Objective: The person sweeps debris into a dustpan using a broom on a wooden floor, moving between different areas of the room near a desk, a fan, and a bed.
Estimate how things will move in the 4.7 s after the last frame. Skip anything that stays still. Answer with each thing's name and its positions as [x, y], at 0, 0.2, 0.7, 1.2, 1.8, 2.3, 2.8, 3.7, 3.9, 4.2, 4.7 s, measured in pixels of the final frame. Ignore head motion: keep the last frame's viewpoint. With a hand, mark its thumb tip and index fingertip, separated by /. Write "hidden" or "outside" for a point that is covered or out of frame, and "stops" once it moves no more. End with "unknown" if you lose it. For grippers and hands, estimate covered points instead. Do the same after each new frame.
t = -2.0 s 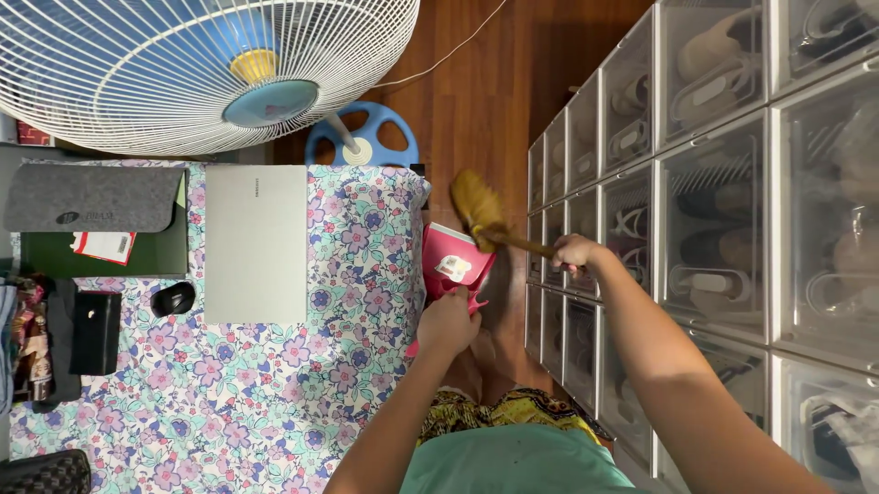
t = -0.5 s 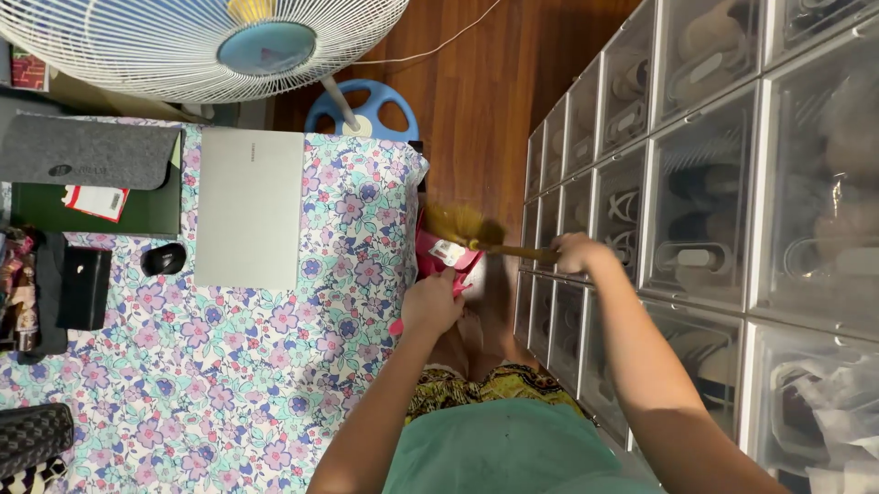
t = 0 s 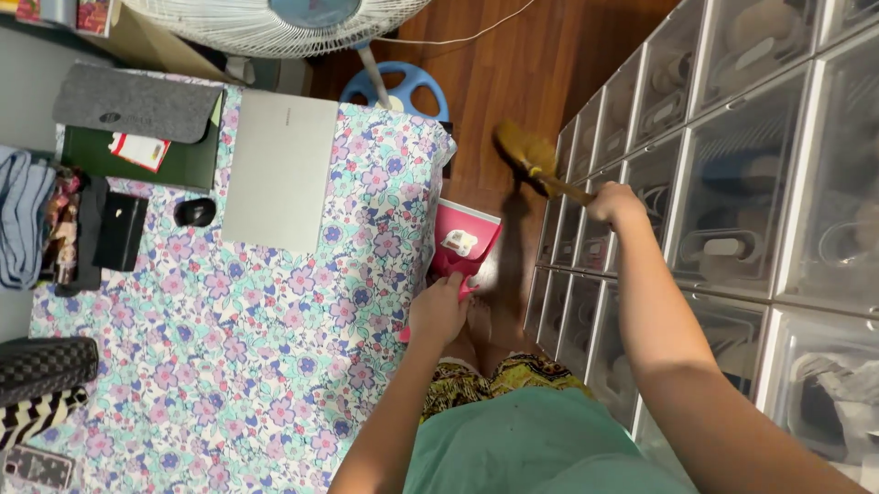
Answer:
pink long-handled dustpan: [460, 244] [455, 261] [449, 292] [443, 322] [436, 356] [444, 363] [459, 382] [455, 429] [449, 431] [443, 438] [434, 441]
yellow-brown grass broom: [536, 167] [528, 173] [501, 215] [481, 297] [490, 258] [451, 285] [488, 341] [506, 278] [480, 308] [471, 368] [491, 327]
left hand: [466, 297]/[458, 284] [464, 304]/[454, 293] [460, 319]/[448, 301] [451, 335]/[441, 318] [447, 394]/[436, 378] [455, 413]/[443, 396] [453, 416]/[442, 398] [445, 479]/[435, 467] [440, 484]/[429, 468] [443, 489]/[429, 472] outside/[422, 473]
right hand: [594, 210]/[595, 203] [579, 213]/[586, 211] [556, 265]/[549, 249] [570, 335]/[558, 311] [546, 308]/[543, 287] [520, 328]/[513, 314] [568, 378]/[550, 357] [548, 323]/[551, 315] [543, 352]/[542, 335] [560, 412]/[539, 387] [576, 385]/[574, 356]

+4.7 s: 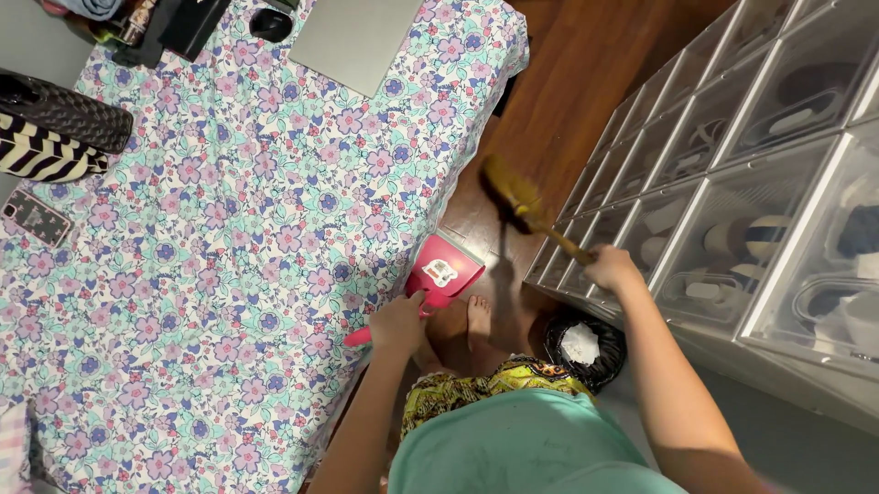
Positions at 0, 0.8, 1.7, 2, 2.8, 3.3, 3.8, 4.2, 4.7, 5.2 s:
pink long-handled dustpan: [441, 272] [443, 269] [439, 268] [435, 266] [436, 271] [432, 263] [429, 257] [432, 261] [437, 270] [443, 271]
yellow-brown grass broom: [519, 206] [496, 234] [561, 157] [534, 171] [478, 255] [537, 161] [524, 166] [494, 219] [486, 247] [547, 183]
left hand: [422, 321]/[420, 298] [425, 313]/[423, 294] [423, 311]/[421, 303] [422, 311]/[420, 302] [425, 305]/[421, 296] [426, 304]/[421, 298] [432, 302]/[423, 294] [430, 302]/[423, 294] [426, 309]/[419, 295] [423, 311]/[418, 300]
right hand: [586, 274]/[590, 254] [564, 303]/[559, 280] [589, 211]/[592, 213] [567, 221]/[571, 221] [570, 301]/[558, 279] [587, 219]/[591, 205] [566, 226]/[566, 216] [547, 290]/[543, 274] [586, 295]/[580, 272] [579, 235]/[582, 226]

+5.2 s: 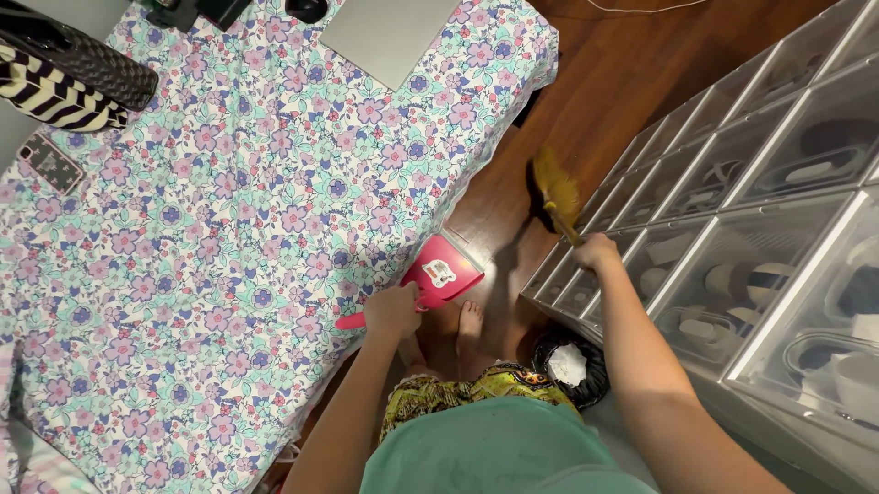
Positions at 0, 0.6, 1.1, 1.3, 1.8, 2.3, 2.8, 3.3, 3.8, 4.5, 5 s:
pink long-handled dustpan: [439, 273] [448, 276] [451, 271] [449, 272] [446, 273] [436, 279] [433, 277] [432, 275] [436, 279] [430, 306] [419, 321]
yellow-brown grass broom: [555, 200] [490, 267] [516, 221] [540, 206] [507, 238] [480, 266] [544, 201] [494, 235] [483, 267] [508, 213] [464, 277]
left hand: [414, 309]/[410, 298] [417, 306]/[414, 297] [415, 308]/[412, 298] [415, 309]/[411, 301] [415, 307]/[411, 298] [422, 304]/[413, 295] [414, 311]/[409, 298] [416, 313]/[409, 298] [410, 319]/[403, 308] [409, 353]/[399, 342] [403, 375]/[392, 358]
right hand: [580, 256]/[583, 248] [551, 324]/[546, 311] [570, 300]/[567, 276] [568, 275]/[570, 265] [547, 298]/[543, 285] [575, 313]/[566, 295] [575, 255]/[581, 241] [548, 295]/[542, 282] [580, 317]/[570, 296] [541, 272]/[549, 268] [544, 344]/[534, 320]

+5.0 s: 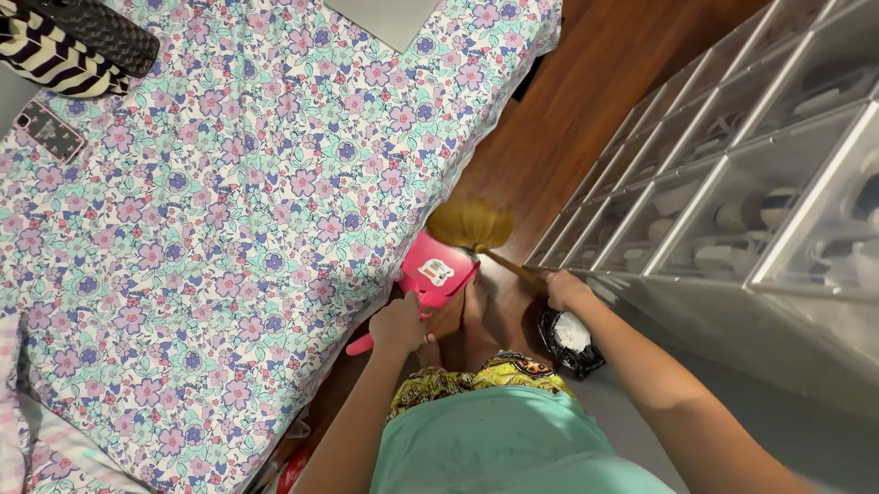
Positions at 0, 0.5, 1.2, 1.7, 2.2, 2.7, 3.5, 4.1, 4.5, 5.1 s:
pink long-handled dustpan: [435, 272] [422, 299] [407, 335] [414, 339] [427, 343] [418, 356] [391, 371] [390, 377] [404, 379] [414, 387]
yellow-brown grass broom: [475, 236] [477, 261] [479, 286] [445, 327] [535, 324] [485, 331] [490, 358] [443, 362] [460, 380] [514, 417]
left hand: [422, 324]/[410, 309] [406, 333]/[397, 319] [386, 353]/[389, 343] [380, 361]/[384, 342] [372, 375]/[371, 364] [371, 375]/[377, 360] [351, 394]/[360, 368] [350, 392]/[356, 372] [343, 389]/[342, 376] [347, 376]/[354, 372]
right hand: [556, 296]/[545, 275] [576, 346]/[575, 320] [533, 359]/[532, 342] [542, 424]/[542, 399] [579, 422]/[587, 404] [533, 424]/[536, 394] [540, 482]/[554, 457] [469, 460]/[478, 436] outside outside

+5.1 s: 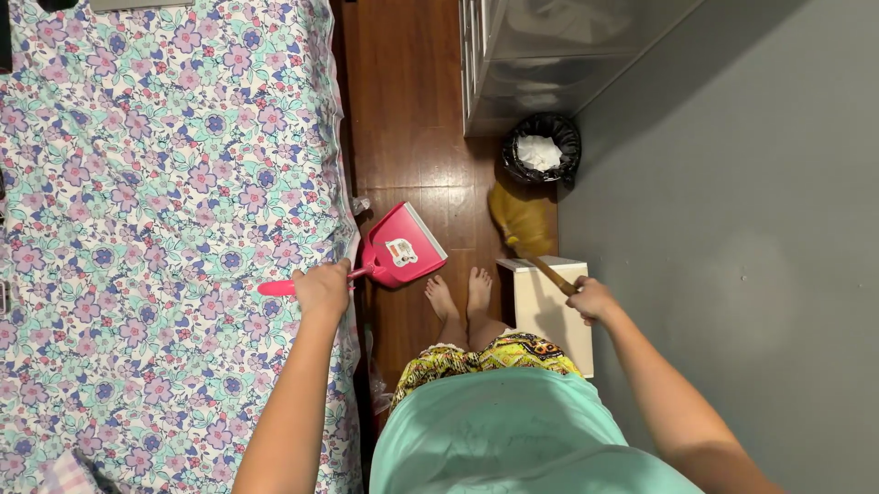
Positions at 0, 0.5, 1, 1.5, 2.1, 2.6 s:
yellow-brown grass broom: [518, 232] [432, 246] [511, 213] [456, 229] [464, 199] [473, 200]
left hand: [336, 279]/[341, 275] [347, 267]/[353, 263] [354, 268]/[356, 261] stops
right hand: [568, 302]/[572, 289] [525, 317]/[525, 304] [586, 296]/[591, 281] [526, 300]/[527, 288] [554, 266]/[557, 257] [520, 254]/[522, 247]

